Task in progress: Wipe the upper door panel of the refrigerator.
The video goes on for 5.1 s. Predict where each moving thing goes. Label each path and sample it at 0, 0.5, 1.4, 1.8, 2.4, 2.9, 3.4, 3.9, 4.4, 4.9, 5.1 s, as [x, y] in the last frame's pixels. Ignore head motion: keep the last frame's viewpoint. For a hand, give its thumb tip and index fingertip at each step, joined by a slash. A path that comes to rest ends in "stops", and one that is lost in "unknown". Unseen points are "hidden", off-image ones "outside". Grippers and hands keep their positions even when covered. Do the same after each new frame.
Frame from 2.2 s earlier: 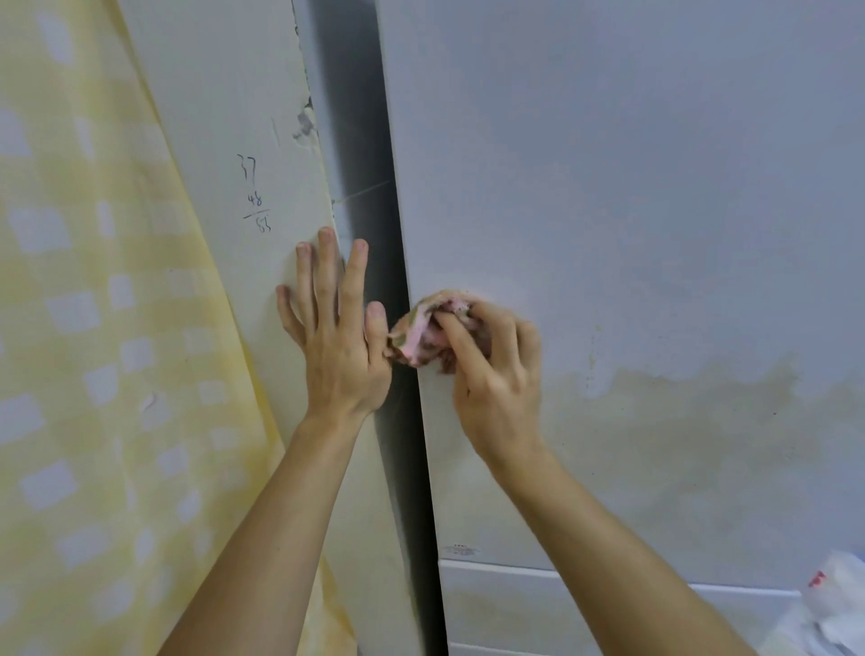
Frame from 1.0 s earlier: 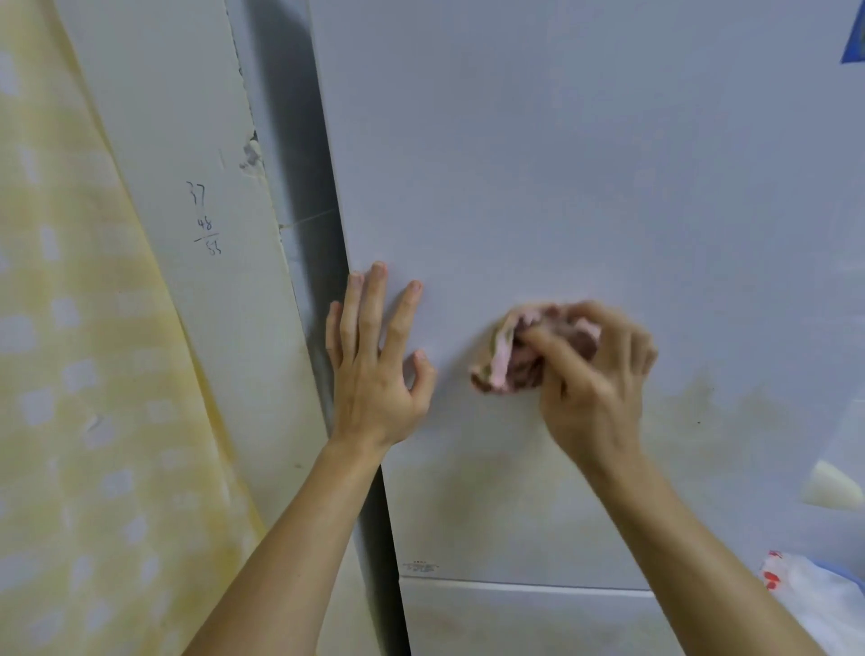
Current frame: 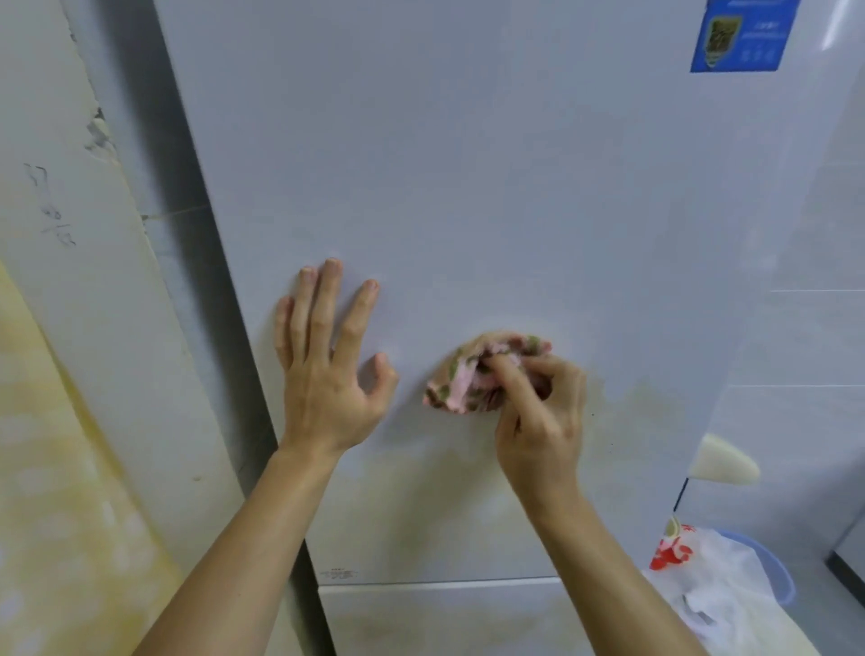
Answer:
pink floral cleaning cloth: [487, 372] [543, 319] [594, 342] [611, 393] [639, 420] [677, 414] [735, 190] [682, 315] [655, 441] [657, 347] [592, 488]
left hand: [374, 343]/[358, 277] [409, 348]/[406, 284] [441, 357]/[454, 289] [476, 355]/[495, 289] [515, 344]/[502, 285] [523, 344]/[539, 277] [528, 300]/[532, 231] [523, 312]/[520, 246] [518, 318]/[517, 250] [482, 346]/[473, 281] [473, 351]/[468, 287]
right hand: [528, 378]/[504, 354] [584, 342]/[553, 299] [633, 357]/[607, 321] [649, 386]/[612, 359] [673, 432]/[656, 389] [679, 418]/[687, 372] [732, 212]/[741, 157] [691, 317]/[703, 288] [658, 461]/[671, 422] [680, 361]/[687, 322] [608, 491]/[602, 461]

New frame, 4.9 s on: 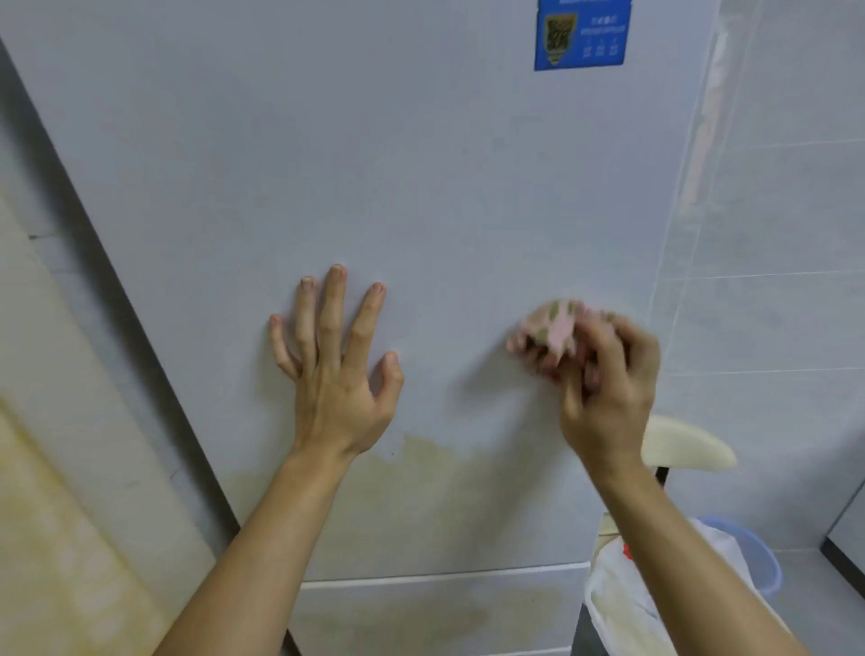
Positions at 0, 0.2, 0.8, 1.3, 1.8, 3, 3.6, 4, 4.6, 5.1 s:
pink floral cleaning cloth: [560, 341] [512, 482] [439, 435] [421, 325] [323, 355] [242, 496] [223, 521] [182, 362] [237, 508] [261, 552]
left hand: [385, 346]/[367, 283] [378, 351]/[361, 289] [306, 372]/[281, 311] [272, 369]/[247, 311] [212, 379]/[182, 317] [167, 400]/[88, 345] [159, 410]/[93, 357] [160, 411]/[96, 355] [157, 422]/[115, 368] [173, 440]/[131, 391]
right hand: [582, 354]/[585, 315] [528, 485]/[523, 454] [473, 429]/[459, 403] [442, 323]/[444, 304] [357, 349]/[348, 326] [275, 484]/[256, 478] [252, 502]/[241, 497] [233, 347]/[216, 337] [266, 488]/[258, 491] [280, 537]/[273, 554]

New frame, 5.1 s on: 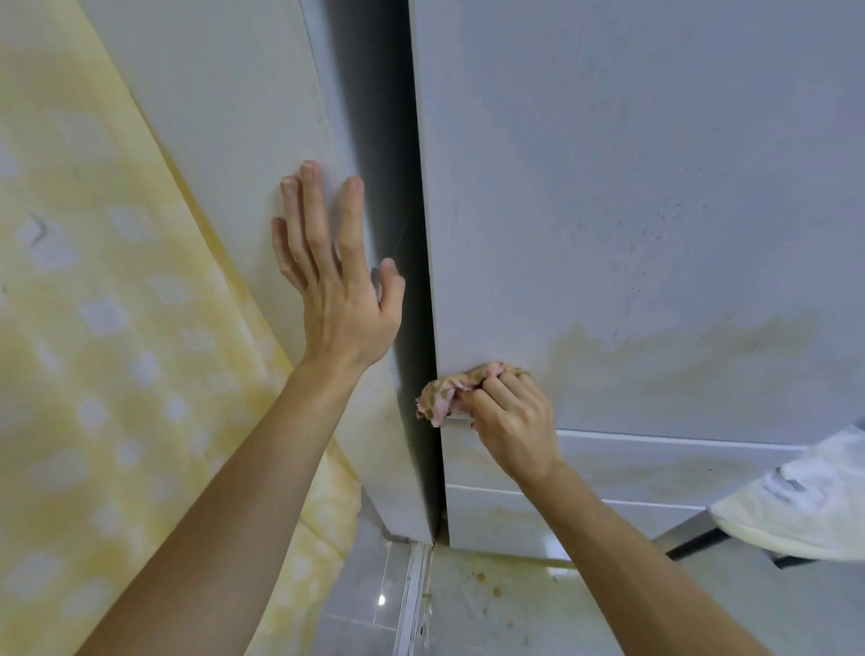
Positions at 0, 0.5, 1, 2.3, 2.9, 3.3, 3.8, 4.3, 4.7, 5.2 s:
pink floral cleaning cloth: [459, 392] [511, 333] [560, 318] [776, 278] [740, 364] [746, 374] outside outside [860, 410] outside
left hand: [376, 258]/[343, 180] [448, 269]/[444, 205] [466, 274]/[461, 198] [599, 280]/[571, 185] [671, 285]/[612, 184] [684, 282]/[608, 187] [732, 290]/[667, 180] [775, 296]/[742, 182] [804, 287]/[797, 172] outside
right hand: [479, 379]/[473, 395] [555, 324]/[536, 312] [620, 305]/[593, 293] [842, 281]/[806, 263] [783, 360]/[759, 360] [803, 369]/[778, 372] outside outside outside outside

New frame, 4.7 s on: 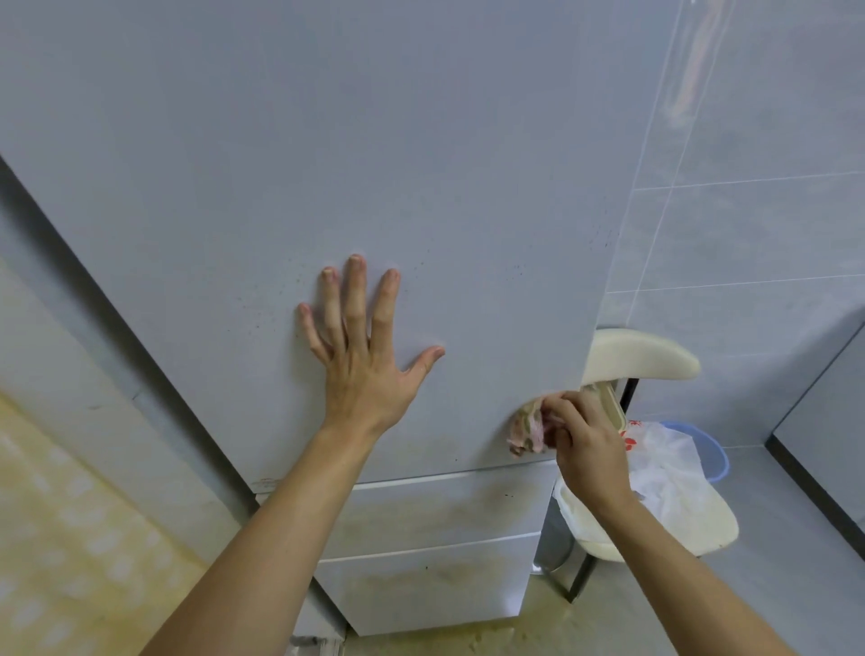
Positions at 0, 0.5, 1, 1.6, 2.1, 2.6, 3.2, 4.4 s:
pink floral cleaning cloth: [537, 425] [461, 418] [360, 473] [310, 492] [331, 485] [311, 477] [321, 467] [330, 499]
left hand: [437, 343]/[380, 274] [453, 409]/[452, 377] [339, 429]/[358, 435] [283, 418]/[339, 441] [312, 451]/[320, 461] [294, 437]/[316, 428] [295, 455]/[331, 463] [295, 456]/[292, 455]
right hand: [574, 425]/[547, 402] [470, 413]/[476, 394] [372, 480]/[402, 459] [326, 469]/[344, 433] [347, 450]/[374, 448] [349, 486]/[352, 483] [339, 392]/[313, 377] [357, 449]/[349, 433]

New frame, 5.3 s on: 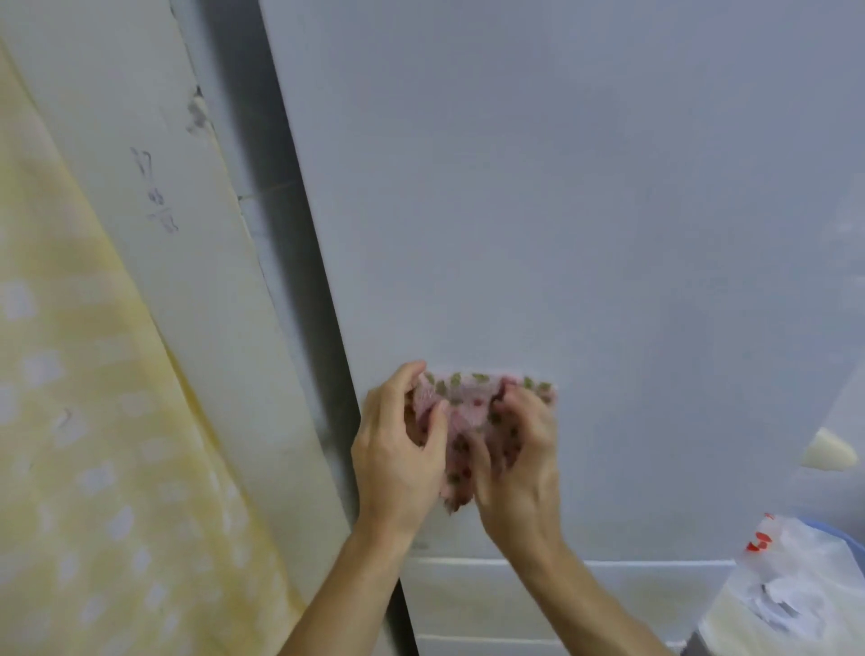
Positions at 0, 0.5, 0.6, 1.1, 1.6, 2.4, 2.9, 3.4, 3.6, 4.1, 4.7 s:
pink floral cleaning cloth: [473, 426] [441, 332] [430, 312] [426, 443] [437, 449] [464, 476] [434, 492] [425, 507] [442, 474] [420, 405] [402, 348]
left hand: [440, 401]/[416, 366] [310, 336]/[285, 291] [308, 334]/[281, 286] [305, 343]/[277, 291] [331, 367]/[313, 318] [473, 508]/[475, 513] [436, 469]/[462, 442] [396, 471]/[429, 445] [393, 436]/[408, 425] [373, 388]/[363, 360] [320, 351]/[311, 313]
right hand: [477, 432]/[509, 389] [393, 367]/[409, 307] [378, 341]/[393, 282] [394, 470]/[385, 421] [413, 419]/[398, 399] [478, 379]/[488, 394] [502, 456]/[473, 478] [475, 445]/[491, 464] [483, 409]/[504, 431] [424, 425]/[419, 388] [351, 327]/[367, 271]

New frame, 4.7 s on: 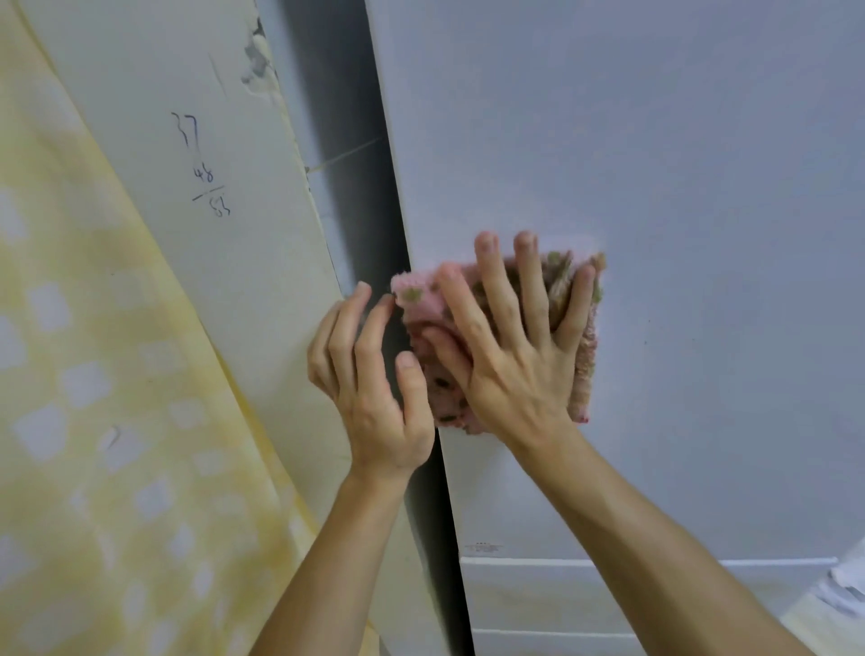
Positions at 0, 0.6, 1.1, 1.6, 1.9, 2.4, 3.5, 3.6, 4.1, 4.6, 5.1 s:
pink floral cleaning cloth: [500, 341] [512, 409] [513, 385] [638, 247] [634, 410] [799, 206] [859, 393] [861, 419] outside outside outside
left hand: [399, 347]/[385, 302] [416, 375]/[402, 333] [422, 378]/[405, 332] [525, 358]/[500, 294] [534, 359]/[500, 287] [555, 365]/[542, 283] [725, 341]/[693, 255] [742, 342]/[694, 254] [779, 341]/[787, 245] [782, 347]/[771, 256] [779, 342]/[755, 259]
right hand: [432, 317]/[461, 249] [486, 405]/[499, 357] [496, 378]/[512, 331] [596, 250]/[636, 177] [603, 417]/[621, 362] [757, 211]/[837, 120] [828, 394]/[859, 332] [825, 418]/[856, 358] outside outside outside

